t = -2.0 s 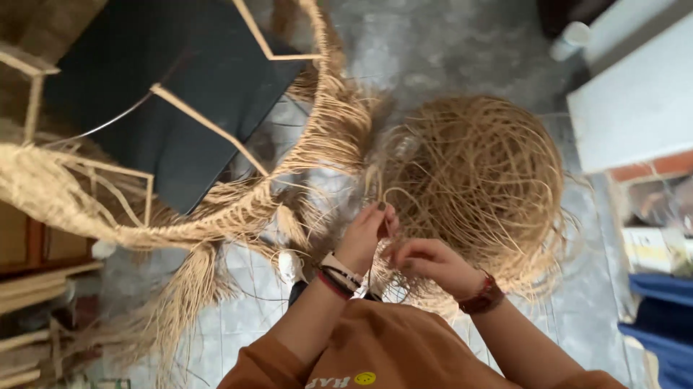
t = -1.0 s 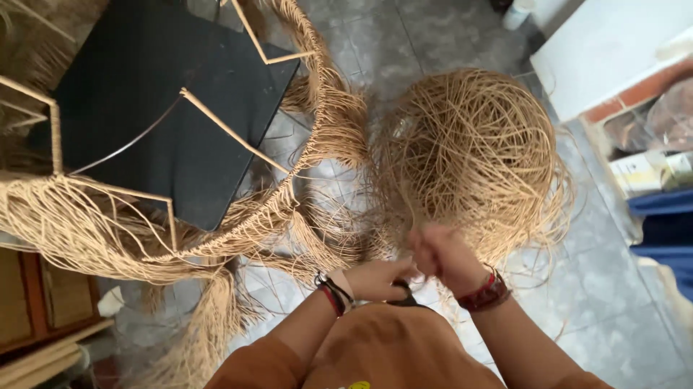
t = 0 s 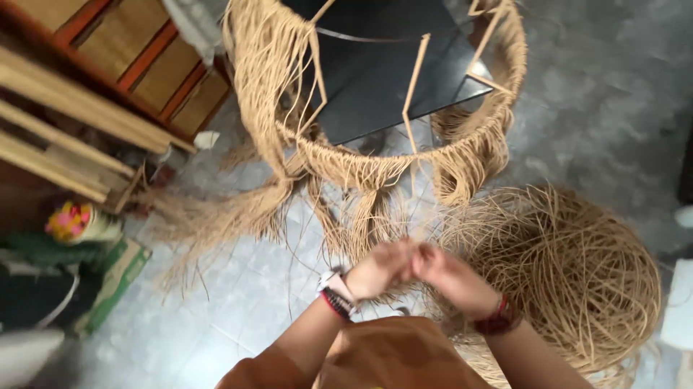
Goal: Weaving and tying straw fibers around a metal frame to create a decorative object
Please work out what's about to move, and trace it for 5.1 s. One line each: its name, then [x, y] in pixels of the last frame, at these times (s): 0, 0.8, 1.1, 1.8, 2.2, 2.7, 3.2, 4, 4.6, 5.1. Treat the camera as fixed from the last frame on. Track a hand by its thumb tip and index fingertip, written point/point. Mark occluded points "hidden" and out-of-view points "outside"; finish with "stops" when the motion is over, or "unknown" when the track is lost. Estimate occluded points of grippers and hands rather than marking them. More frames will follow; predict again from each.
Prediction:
tan straw strand: [416, 249] [411, 261] [379, 237] [401, 235] [395, 269] [390, 267] [428, 272] [395, 231] [390, 234] [396, 231]
left hand: [402, 256]/[416, 268] [403, 283]/[420, 255] [377, 223]/[387, 238] [384, 252]/[387, 230] [370, 231]/[385, 216] [371, 229]/[388, 238] [416, 278]/[421, 231] [309, 258]/[302, 244] [353, 266]/[326, 221] [368, 258]/[343, 218]
right hand: [415, 266]/[392, 255] [402, 237]/[399, 253] [397, 281]/[387, 272] [394, 235]/[390, 254] [398, 282]/[395, 300] [406, 285]/[405, 302] [423, 263]/[426, 272] [481, 228]/[486, 239] [441, 230]/[439, 232] [435, 233]/[427, 232]

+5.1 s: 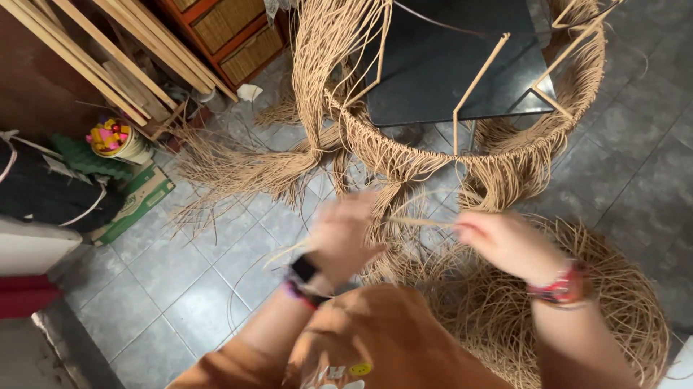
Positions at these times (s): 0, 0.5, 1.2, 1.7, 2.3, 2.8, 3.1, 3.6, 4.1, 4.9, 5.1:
tan straw strand: [422, 223] [432, 232] [426, 138] [399, 94] [437, 58] [419, 28] [439, 63] [448, 58] [450, 50] [444, 52] [438, 54]
left hand: [387, 241]/[374, 196] [420, 249]/[411, 189] [397, 136]/[407, 131] [358, 80]/[360, 78] [395, 51]/[396, 40] [427, 71]/[429, 32] [431, 93]/[427, 99] [448, 52]/[447, 54] [449, 39]/[437, 42] [442, 49]/[423, 50] [436, 50]/[419, 49]
right hand: [462, 234]/[452, 232] [454, 239]/[450, 237] [455, 145]/[441, 143] [447, 105]/[438, 114] [475, 53]/[462, 49] [447, 35]/[451, 42] [440, 61]/[450, 37] [447, 77]/[450, 77] [465, 54]/[462, 48] [454, 57]/[450, 56] [448, 58]/[444, 59]

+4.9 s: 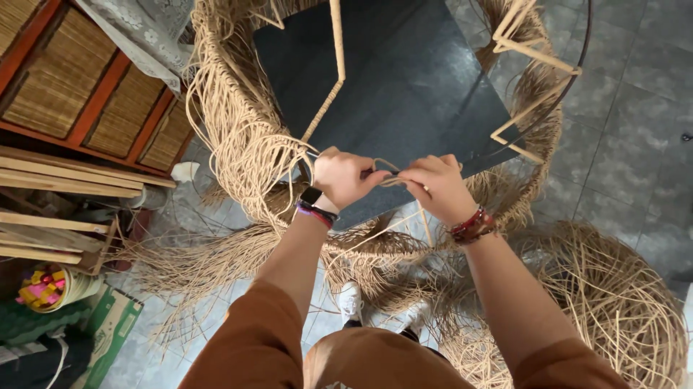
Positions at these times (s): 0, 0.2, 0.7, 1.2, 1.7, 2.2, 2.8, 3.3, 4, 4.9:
tan straw strand: [390, 178] [384, 184] [385, 183] [379, 192] [384, 203] [391, 192] [370, 202] [374, 205] [369, 195] [368, 205]
left hand: [387, 177]/[365, 179] [380, 180]/[359, 181] [381, 178]/[367, 176] [370, 175]/[362, 168] [376, 210]/[381, 196] [387, 186]/[383, 187] [379, 226]/[369, 237] [359, 240]/[367, 228] [380, 219]/[388, 208] [400, 287]/[404, 281]
right hand: [404, 182]/[399, 182] [397, 188]/[393, 188] [399, 187]/[397, 188] [395, 200]/[393, 198] [394, 210]/[390, 205] [401, 204]/[396, 194] [385, 217]/[379, 214] [386, 204]/[382, 204] [378, 211]/[373, 205] [374, 209]/[369, 204]

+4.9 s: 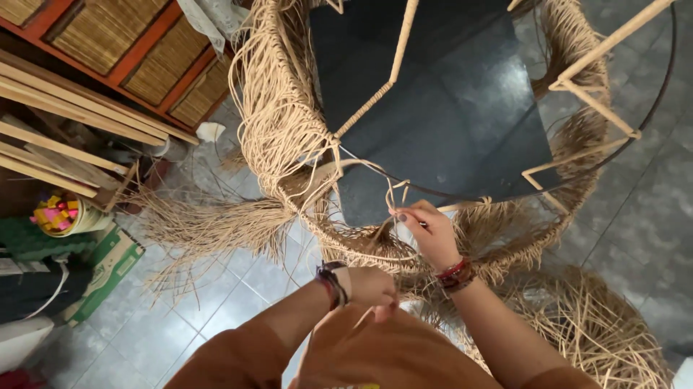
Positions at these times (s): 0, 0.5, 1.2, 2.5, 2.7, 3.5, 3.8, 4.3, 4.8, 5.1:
tan straw strand: [392, 207] [385, 203] [383, 199] [380, 197] [388, 197] [388, 181] [391, 180] [385, 200] [307, 180] hidden
left hand: [404, 295]/[409, 289] [398, 253]/[407, 250] [379, 278]/[383, 282] [382, 223]/[386, 202] [385, 198]/[385, 195] [382, 127]/[384, 128] [378, 127]/[383, 128] [373, 210]/[378, 224] [268, 217]/[280, 202] [296, 222]/[288, 203]
right hand: [399, 214]/[395, 208] [397, 211]/[391, 205] [393, 213]/[386, 208] [385, 213]/[375, 212] [396, 211]/[384, 209] [389, 234]/[383, 237] [388, 237]/[382, 240] [393, 228]/[393, 224] [349, 152]/[351, 150] [374, 196]/[378, 162]

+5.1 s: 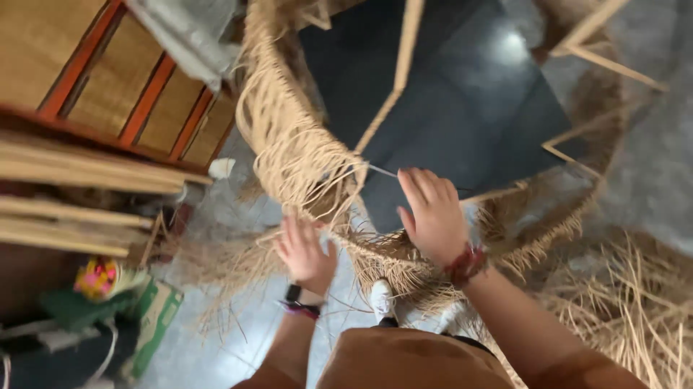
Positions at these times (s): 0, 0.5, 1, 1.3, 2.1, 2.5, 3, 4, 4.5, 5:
left hand: [329, 245]/[318, 229] [591, 365]/[604, 362] outside outside outside outside outside outside outside outside
right hand: [402, 206]/[401, 173] [573, 368]/[590, 349] outside outside outside outside outside outside outside outside

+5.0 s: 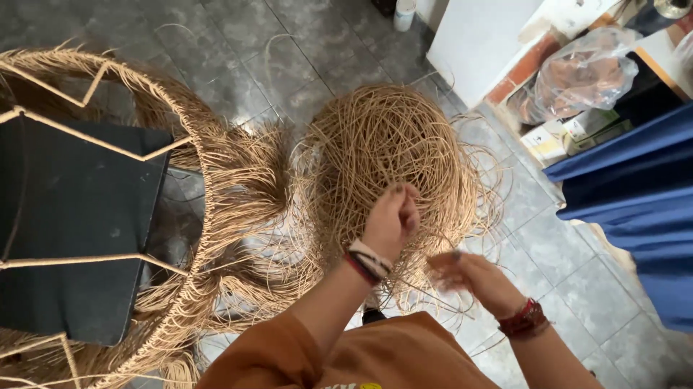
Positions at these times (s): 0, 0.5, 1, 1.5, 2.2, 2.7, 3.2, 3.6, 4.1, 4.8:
tan straw strand: [428, 243] [449, 257] [470, 261] [442, 238] [465, 255] [460, 230] [382, 199] [304, 226] [170, 326] outside
left hand: [401, 189]/[418, 198] [411, 287]/[409, 286] [420, 293]/[412, 297] [397, 166]/[413, 180] [428, 199]/[439, 199] [425, 196]/[441, 189] [385, 203]/[405, 198] [318, 242]/[339, 257] [203, 363]/[202, 336] outside
right hand: [451, 250]/[430, 262] [461, 204]/[439, 203] [484, 207]/[456, 204] [473, 271]/[465, 293] [480, 262]/[460, 272] [473, 258]/[457, 279] [409, 256]/[406, 271] [321, 239]/[308, 241] [178, 324]/[174, 330] outside

